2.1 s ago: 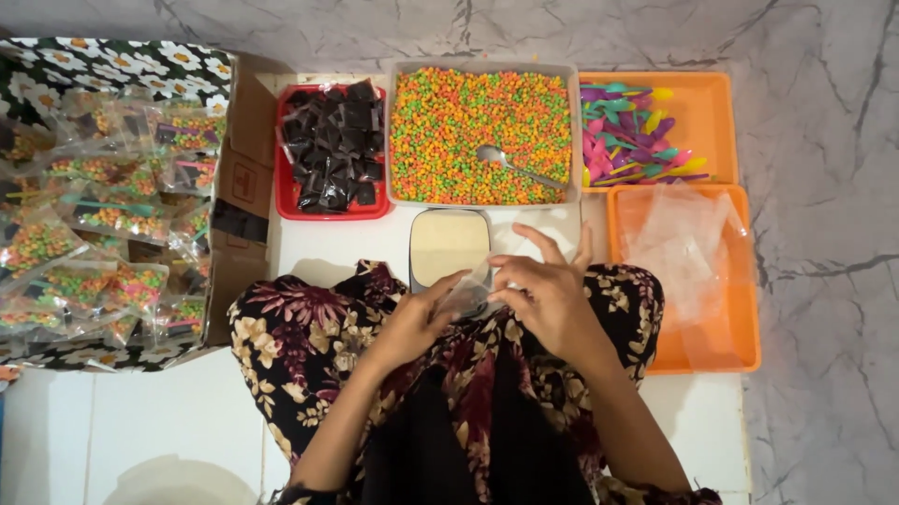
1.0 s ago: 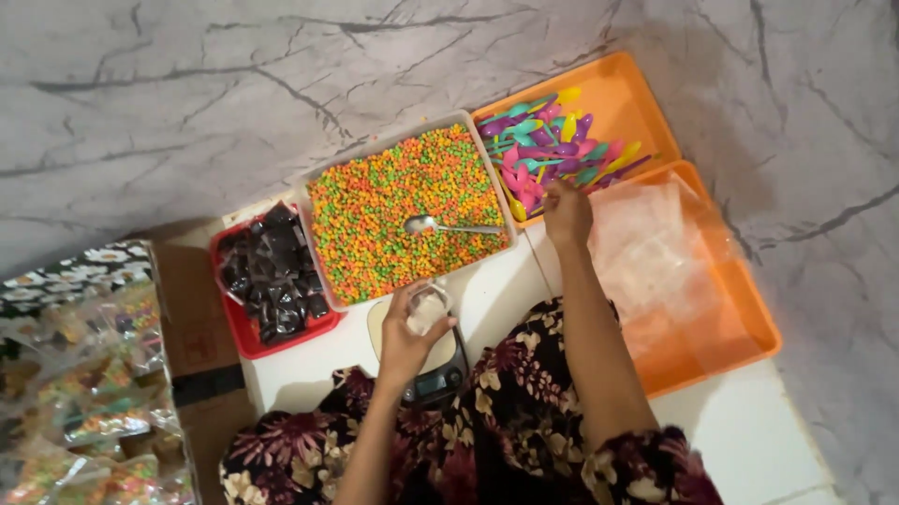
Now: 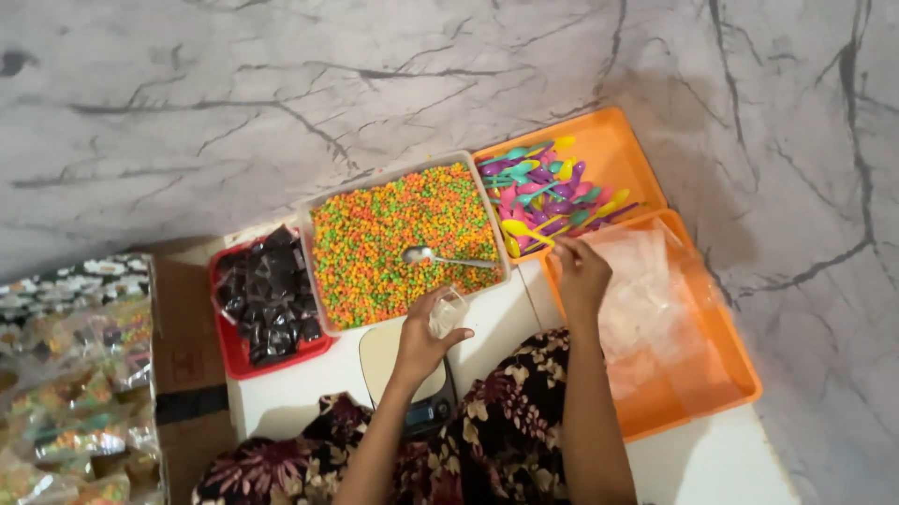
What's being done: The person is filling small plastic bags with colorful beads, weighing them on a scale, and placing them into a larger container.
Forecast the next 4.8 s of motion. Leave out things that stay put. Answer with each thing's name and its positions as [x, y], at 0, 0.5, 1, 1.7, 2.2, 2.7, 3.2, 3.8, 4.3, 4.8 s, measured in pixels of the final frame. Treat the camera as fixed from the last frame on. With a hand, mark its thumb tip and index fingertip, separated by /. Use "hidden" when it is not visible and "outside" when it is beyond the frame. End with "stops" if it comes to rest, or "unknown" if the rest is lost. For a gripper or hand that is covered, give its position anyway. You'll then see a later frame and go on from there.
small clear plastic bag: [447, 314] [410, 381] [400, 386] [347, 365] [349, 352] [366, 303] [392, 273] [359, 300] [377, 271] [379, 263]
yellow plastic spoon: [530, 233] [413, 381] [381, 373] [343, 362] [344, 351] hidden hidden hidden hidden [377, 261]
metal spoon: [445, 260] [445, 260] [445, 260] [443, 254] [425, 244] [423, 238] [399, 254] [446, 266] [429, 214] [425, 227]
left hand: [476, 337]/[451, 288] [418, 424]/[401, 363] [395, 420]/[382, 376] [360, 371]/[331, 345] [363, 356]/[328, 329] [377, 316]/[338, 284] [396, 289]/[361, 251] [374, 304]/[331, 279] [386, 286]/[346, 254] [388, 276]/[350, 241]
right hand: [554, 249]/[554, 243] [408, 381]/[413, 384] [385, 398]/[381, 398] [480, 252]/[480, 250] [436, 236]/[429, 229] [455, 213]/[451, 202] [382, 256]/[372, 231] [444, 252]/[442, 241] [449, 188]/[452, 171] [435, 230]/[431, 208]

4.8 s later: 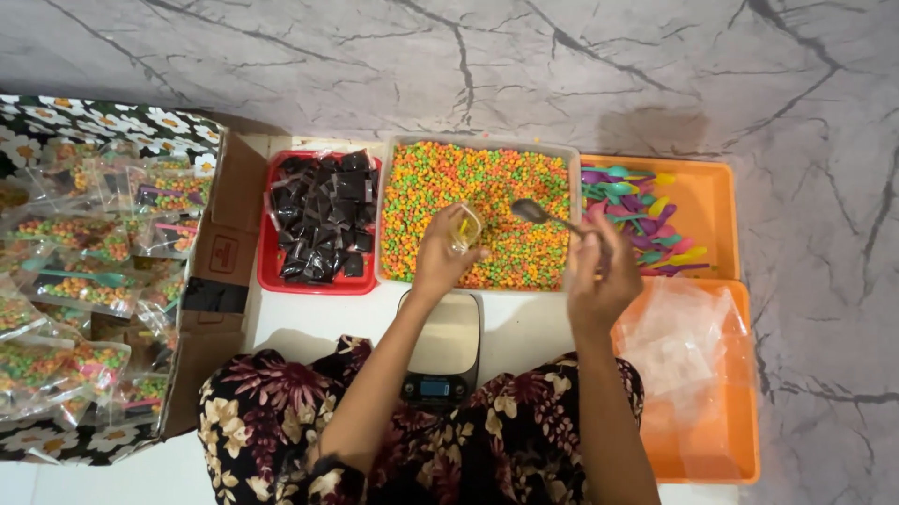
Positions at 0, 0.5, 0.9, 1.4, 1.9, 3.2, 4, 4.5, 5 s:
small clear plastic bag: [464, 231] [440, 237] [459, 237] [461, 234] [467, 271] [439, 322] [439, 322] [439, 322] [429, 314]
yellow plastic spoon: [462, 229] [440, 234] [449, 246] [461, 262] [474, 279] [448, 328] [448, 328] [448, 328] [440, 321]
metal spoon: [556, 222] [527, 245] [542, 216] [560, 234] [542, 244] [518, 240] stops
left hand: [490, 253]/[464, 202] [471, 261]/[438, 210] [482, 266]/[461, 209] [498, 259]/[470, 203] [478, 250]/[474, 225] [358, 339]/[354, 334] [340, 340]/[346, 337] [342, 342]/[333, 322] [339, 311]/[335, 294]
right hand: [591, 234]/[600, 211] [553, 239]/[554, 229] [596, 202]/[604, 183] [594, 253]/[597, 233] [565, 260]/[585, 235] [477, 319]/[485, 305] [501, 311]/[508, 297] [491, 308]/[500, 296] [461, 314]/[463, 306]

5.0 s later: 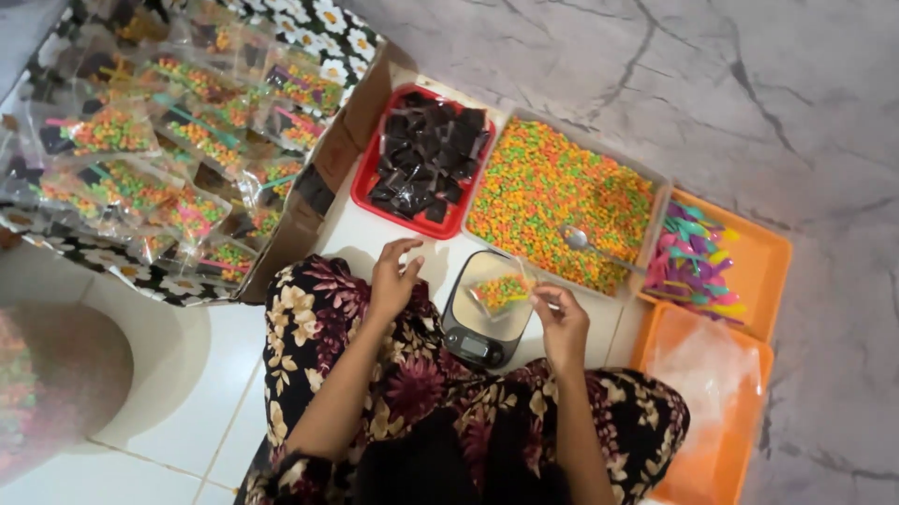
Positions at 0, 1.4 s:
small clear plastic bag: [503, 289] [452, 188]
left hand: [422, 259]/[422, 243] [402, 227]/[403, 222]
right hand: [534, 298]/[536, 292] [473, 195]/[472, 188]

